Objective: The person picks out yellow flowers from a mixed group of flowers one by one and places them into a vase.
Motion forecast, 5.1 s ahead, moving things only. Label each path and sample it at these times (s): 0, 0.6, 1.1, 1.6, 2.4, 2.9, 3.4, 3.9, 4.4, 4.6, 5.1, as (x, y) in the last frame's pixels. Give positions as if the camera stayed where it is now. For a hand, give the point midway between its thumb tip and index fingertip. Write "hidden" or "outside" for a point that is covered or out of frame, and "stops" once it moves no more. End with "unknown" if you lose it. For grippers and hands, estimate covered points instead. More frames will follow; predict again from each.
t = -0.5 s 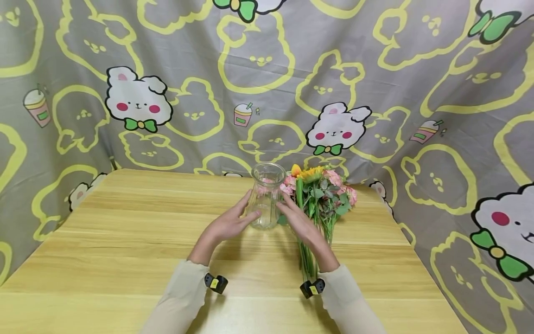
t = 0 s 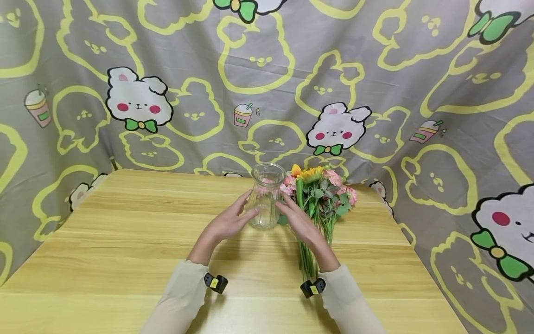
clear glass vase: (265, 198) (265, 201) (265, 204) (266, 208) (266, 212) (265, 216) stops

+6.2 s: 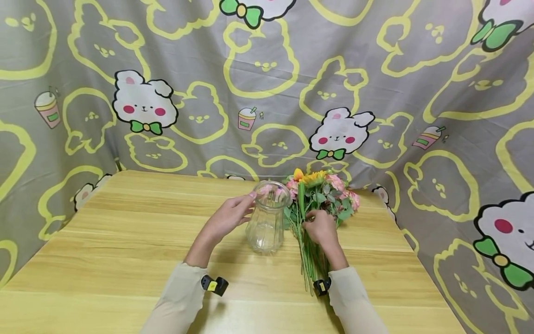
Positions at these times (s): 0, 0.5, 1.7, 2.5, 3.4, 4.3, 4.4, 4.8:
yellow-orange tulip: (302, 197) (301, 197) (299, 193) (303, 187) (310, 152) (323, 91) (317, 96) (299, 114)
right hand: (304, 221) (304, 221) (303, 219) (304, 213) (311, 177) (310, 119) (305, 122) (289, 144)

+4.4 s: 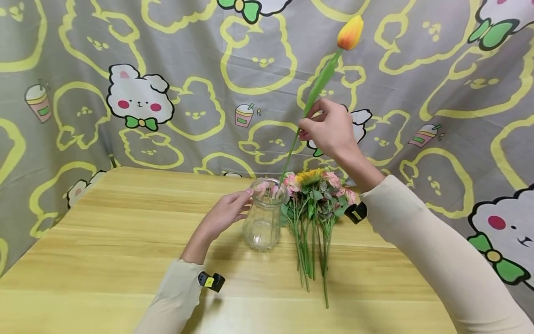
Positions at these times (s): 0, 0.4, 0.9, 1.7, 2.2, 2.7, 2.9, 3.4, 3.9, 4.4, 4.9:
yellow-orange tulip: (316, 92) (298, 110) (278, 135) (265, 161) (258, 165) (258, 166) (257, 167) (260, 172) stops
right hand: (304, 119) (288, 141) (271, 164) (266, 184) (266, 190) (265, 191) (264, 191) (266, 191) (268, 186) (293, 164) (312, 175)

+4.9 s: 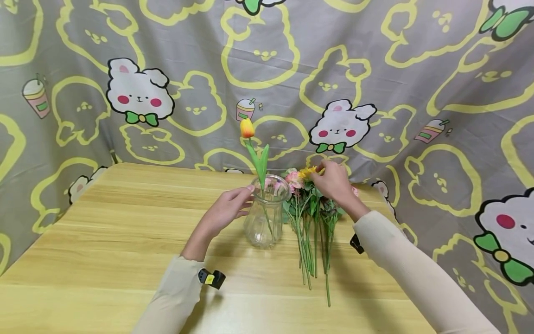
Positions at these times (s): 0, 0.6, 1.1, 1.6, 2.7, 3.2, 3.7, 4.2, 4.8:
yellow sunflower: (310, 173) (310, 173) (313, 174) (313, 174) (306, 158) (307, 131) (313, 84) (313, 44) (307, 44)
right hand: (315, 173) (319, 203) (328, 208) (326, 211) (324, 196) (317, 170) (314, 134) (310, 106) (298, 108)

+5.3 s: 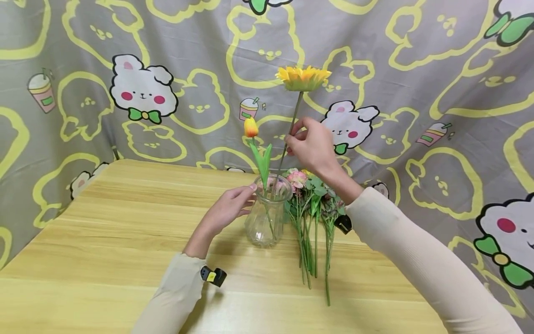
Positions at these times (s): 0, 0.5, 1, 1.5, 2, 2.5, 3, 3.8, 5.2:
yellow sunflower: (303, 81) (291, 107) (283, 128) (278, 135) stops
right hand: (289, 135) (280, 152) (275, 170) (274, 177) (273, 179) (273, 180) (276, 175) (296, 160) (300, 228)

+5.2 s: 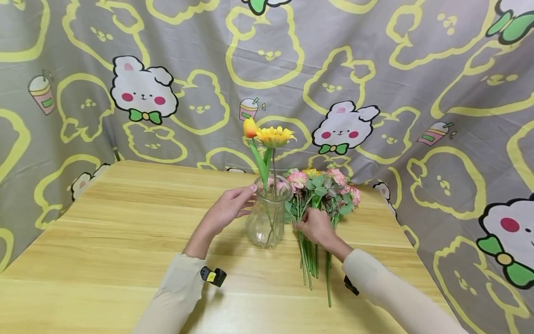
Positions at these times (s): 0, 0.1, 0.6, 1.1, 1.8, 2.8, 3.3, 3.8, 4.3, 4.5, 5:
pink flower sprig with leaves: (315, 187) (315, 187) (315, 187) (316, 187) (317, 180) (346, 163) (350, 174) (358, 181) (356, 191) stops
right hand: (301, 228) (300, 228) (297, 227) (299, 221) (302, 214) (329, 194) (340, 204) (344, 212) (342, 222) stops

